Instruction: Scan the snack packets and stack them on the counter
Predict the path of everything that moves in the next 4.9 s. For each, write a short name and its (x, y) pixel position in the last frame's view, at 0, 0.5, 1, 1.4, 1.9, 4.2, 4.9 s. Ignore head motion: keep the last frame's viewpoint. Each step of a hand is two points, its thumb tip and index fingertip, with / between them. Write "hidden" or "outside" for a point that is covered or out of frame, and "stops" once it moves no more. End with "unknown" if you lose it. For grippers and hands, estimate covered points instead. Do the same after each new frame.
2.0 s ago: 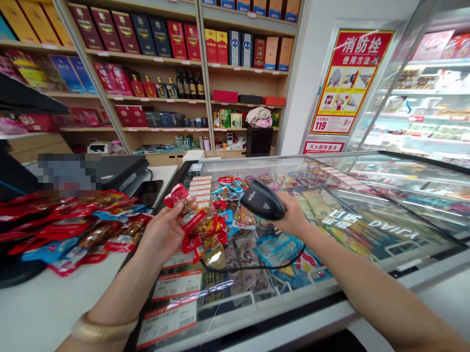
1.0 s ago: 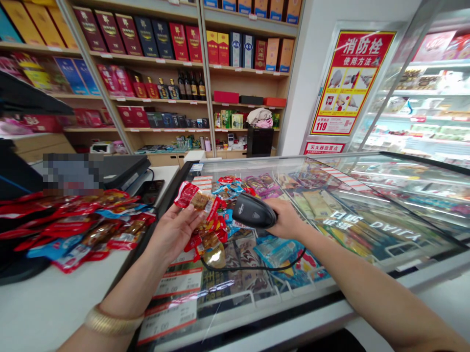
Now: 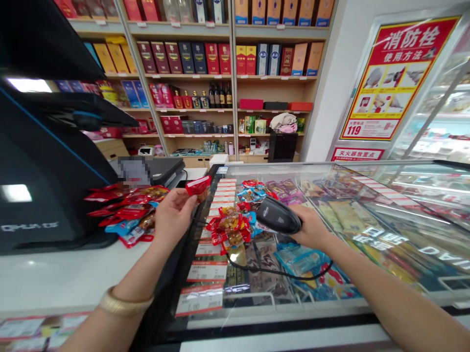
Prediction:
red snack packet: hidden hidden (223, 220) (227, 217) (217, 201) (131, 188) hidden
left hand: (198, 198)/(193, 195) (157, 190)/(151, 198) (214, 229)/(224, 216) (217, 229)/(224, 223) (214, 204)/(214, 200) (139, 189)/(141, 184) (235, 233)/(238, 223)

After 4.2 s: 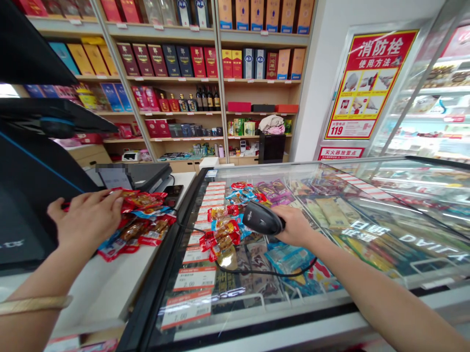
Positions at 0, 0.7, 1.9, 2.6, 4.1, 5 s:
red snack packet: (219, 233) (223, 230) (215, 209) (214, 208) (112, 195) hidden
red snack packet: (225, 243) (225, 243) (225, 243) (225, 243) (225, 243) (230, 235)
left hand: (119, 199)/(122, 194) (224, 237)/(227, 227) (211, 210)/(207, 207) (210, 210)/(206, 206) (89, 203)/(105, 195) (230, 250)/(234, 227)

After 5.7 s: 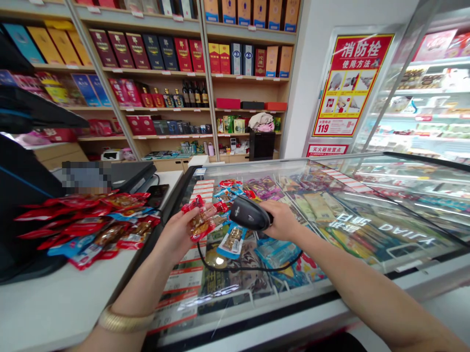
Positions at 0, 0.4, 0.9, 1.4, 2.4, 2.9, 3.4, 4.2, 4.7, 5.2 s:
red snack packet: (201, 219) (202, 219) (193, 219) (193, 204) (204, 206) hidden hidden hidden hidden hidden
blue snack packet: (233, 239) (233, 239) (233, 239) (233, 239) (233, 239) (233, 239) (233, 239) (233, 239) (227, 240) (211, 212)
left hand: (202, 209)/(206, 206) (204, 212)/(200, 193) (191, 210)/(199, 197) (183, 205)/(185, 205) (197, 206)/(193, 204) unknown

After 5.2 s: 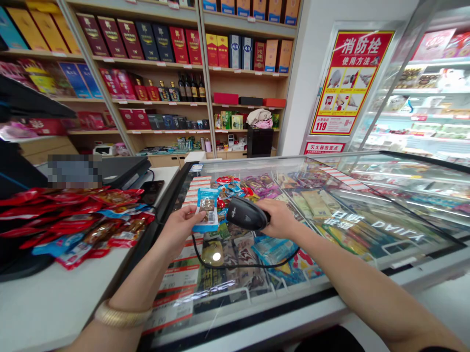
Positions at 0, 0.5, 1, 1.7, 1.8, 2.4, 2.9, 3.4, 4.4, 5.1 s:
blue snack packet: (207, 209) (207, 209) (199, 205) (135, 225) (139, 224) (132, 231) stops
blue snack packet: (212, 221) (212, 221) (212, 221) (212, 221) (212, 221) (212, 221) (218, 218) (211, 214) (206, 205) (190, 201)
left hand: (211, 214)/(205, 214) (211, 212)/(203, 212) (200, 207)/(195, 208) (132, 229)/(136, 231) (137, 232)/(143, 230) (198, 223)/(200, 213) (208, 228)/(216, 215) (202, 211)/(204, 212) (197, 214)/(203, 204) (181, 205)/(185, 199)

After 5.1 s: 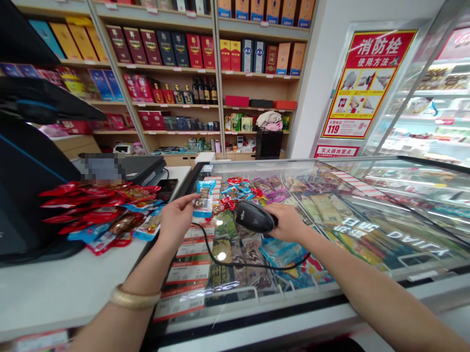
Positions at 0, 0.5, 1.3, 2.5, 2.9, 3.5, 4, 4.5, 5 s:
black barcode scanner: (256, 217) (257, 214) (257, 212) (256, 214) (257, 214) (258, 211) (260, 207) (267, 196) (267, 195)
blue snack packet: (203, 198) (167, 209) (171, 211) stops
red snack packet: (219, 206) (219, 206) (224, 204) (217, 196) (217, 196) (187, 186) (157, 196) hidden hidden
left hand: (195, 202)/(198, 196) (164, 216)/(169, 213) (224, 210)/(220, 202) (215, 199)/(212, 194) (215, 200)/(213, 194) (193, 193)/(189, 191) (168, 206)/(164, 213) (216, 202)/(212, 197) (242, 222)/(241, 226)
right hand: (266, 227)/(258, 217) (264, 224)/(259, 213) (264, 222)/(259, 210) (266, 223)/(259, 211) (265, 224)/(260, 213) (265, 222)/(260, 212) (268, 218)/(262, 206) (271, 208)/(268, 197) (268, 208)/(268, 197)

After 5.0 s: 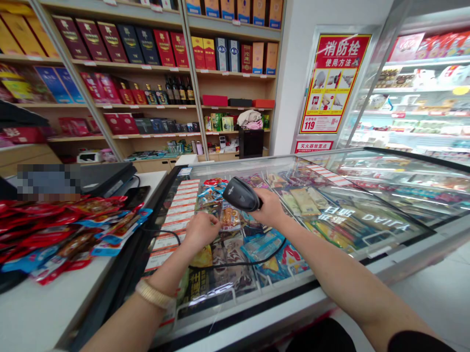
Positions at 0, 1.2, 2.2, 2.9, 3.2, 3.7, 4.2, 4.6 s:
black barcode scanner: (242, 196) (239, 204) (233, 215) (232, 217) (232, 215) (235, 208) (244, 194) (242, 196)
clear snack packet: (217, 217) (184, 203) (171, 213) (187, 219) (184, 219) (126, 207) (117, 213) (117, 213)
left hand: (220, 225)/(219, 230) (176, 210)/(176, 197) (165, 203)/(183, 197) (185, 208)/(198, 205) (185, 207)/(195, 205) (140, 210)/(119, 211) (187, 205)/(184, 198) (207, 215)/(215, 211)
right hand: (244, 208)/(244, 197) (243, 215)/(241, 204) (238, 225)/(237, 217) (238, 229)/(236, 220) (238, 227)/(235, 217) (239, 219)/(238, 210) (247, 206)/(246, 199) (243, 209)/(243, 197)

